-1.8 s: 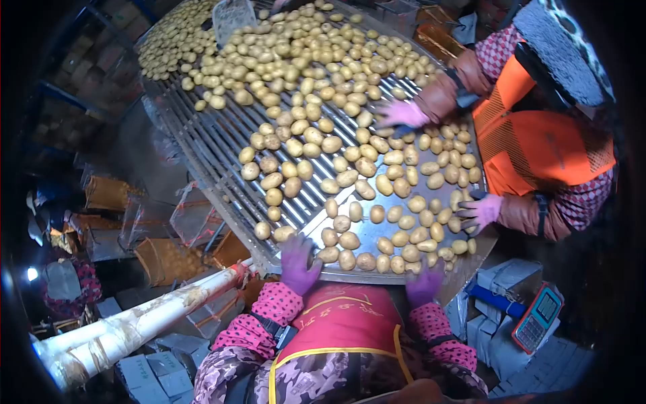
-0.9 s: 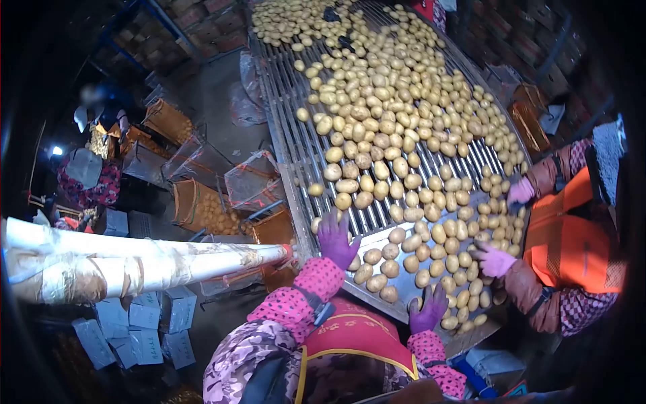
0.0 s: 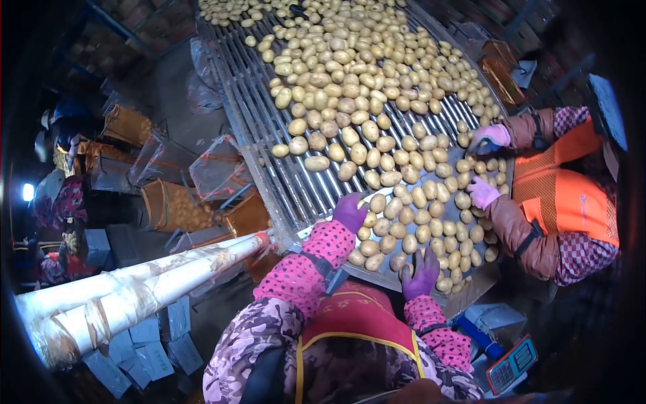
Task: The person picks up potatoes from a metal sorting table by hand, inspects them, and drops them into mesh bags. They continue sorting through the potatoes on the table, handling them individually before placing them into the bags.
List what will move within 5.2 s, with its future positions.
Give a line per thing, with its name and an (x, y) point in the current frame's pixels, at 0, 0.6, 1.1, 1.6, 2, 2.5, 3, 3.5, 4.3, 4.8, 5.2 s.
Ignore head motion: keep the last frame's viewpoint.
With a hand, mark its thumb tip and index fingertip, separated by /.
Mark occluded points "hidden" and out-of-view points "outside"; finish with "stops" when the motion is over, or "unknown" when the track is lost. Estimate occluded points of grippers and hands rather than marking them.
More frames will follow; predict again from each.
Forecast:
handful of yellow potatoes: hidden hidden (325, 235) (305, 262) (299, 267) (326, 242) (315, 246) (320, 233) (320, 237) (326, 237) (303, 260)
left hand: (367, 205)/(363, 192) (310, 234)/(311, 231) (324, 233)/(331, 224) (297, 243)/(317, 251) (288, 253)/(305, 253) (331, 239)/(339, 231) (305, 225)/(333, 225) (323, 226)/(329, 213) (324, 227)/(335, 216) (340, 244)/(331, 215) (297, 256)/(300, 243)
right hand: (405, 268)/(418, 251) (386, 246)/(387, 232) (358, 235)/(363, 221) (351, 238)/(351, 235) (308, 220)/(303, 203) (368, 279)/(371, 266) (333, 267)/(330, 256) (363, 190)/(361, 177) (299, 204)/(284, 196) (320, 222)/(312, 202) (305, 237)/(290, 230)

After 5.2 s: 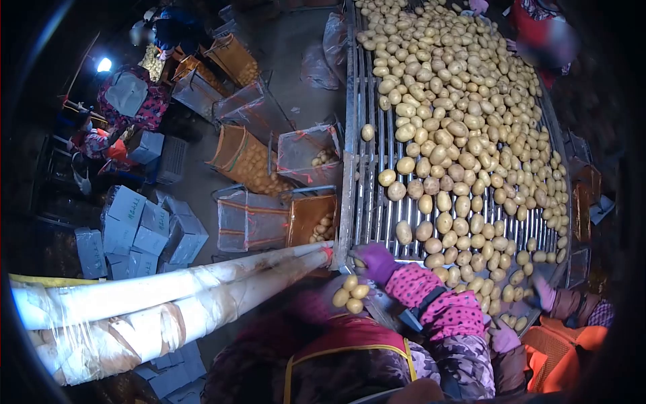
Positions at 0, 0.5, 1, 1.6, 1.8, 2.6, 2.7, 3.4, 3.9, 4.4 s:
handful of yellow potatoes: (351, 294) (375, 268) (384, 263) (388, 258) (385, 262) (384, 268) (384, 267) (383, 266) (382, 266) (381, 274)
oval yellow potato: (368, 132) (368, 132) (369, 128) (382, 169) (382, 169) hidden hidden hidden hidden hidden
left hand: (349, 288)/(358, 278) (370, 258)/(380, 260) (382, 247)/(395, 253) (385, 244)/(400, 247) (372, 248)/(388, 245) (370, 245)/(392, 245) (372, 245)/(393, 244) (374, 248)/(393, 244) (376, 245)/(396, 238) (390, 258)/(401, 263)
right hand: (359, 267)/(349, 254) (431, 227)/(417, 234) (369, 148)/(370, 136) (414, 132)/(417, 113) (413, 182)/(410, 154) (383, 191)/(384, 177) (397, 150)/(399, 138) (418, 154)/(419, 147) (402, 197)/(400, 187) (397, 196)/(396, 182)

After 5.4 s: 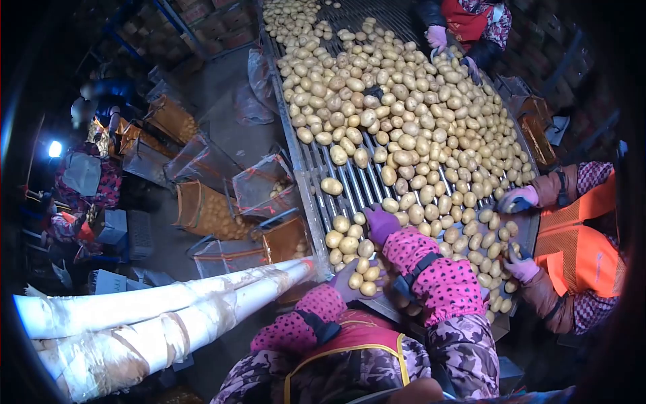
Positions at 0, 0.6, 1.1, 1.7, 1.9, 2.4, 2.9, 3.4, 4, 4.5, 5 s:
handful of yellow potatoes: (364, 277) (353, 288) (346, 290) (353, 288) (353, 289) (352, 287) (354, 288) (358, 285) (313, 310) (261, 313) (245, 316)
handful of small mixed potatoes: hidden hidden hidden hidden hidden (370, 211) (402, 270) (404, 277) (348, 313) (303, 309) (292, 305)
left hand: (365, 260)/(378, 264) (349, 268)/(370, 272) (342, 268)/(361, 267) (350, 266)/(365, 266) (350, 269)/(367, 267) (358, 269)/(370, 262) (354, 272)/(364, 267) (366, 283)/(369, 267) (304, 292)/(319, 293) (249, 299)/(262, 298) (241, 311)/(250, 301)
right hand: (371, 231)/(364, 211) (363, 237)/(355, 223) (375, 237)/(360, 207) (363, 229)/(357, 220) (356, 222)/(353, 217) (364, 222)/(361, 208) (407, 258)/(399, 260) (416, 268)/(395, 262) (358, 303)/(342, 295) (312, 297)/(299, 293) (297, 297)/(290, 288)

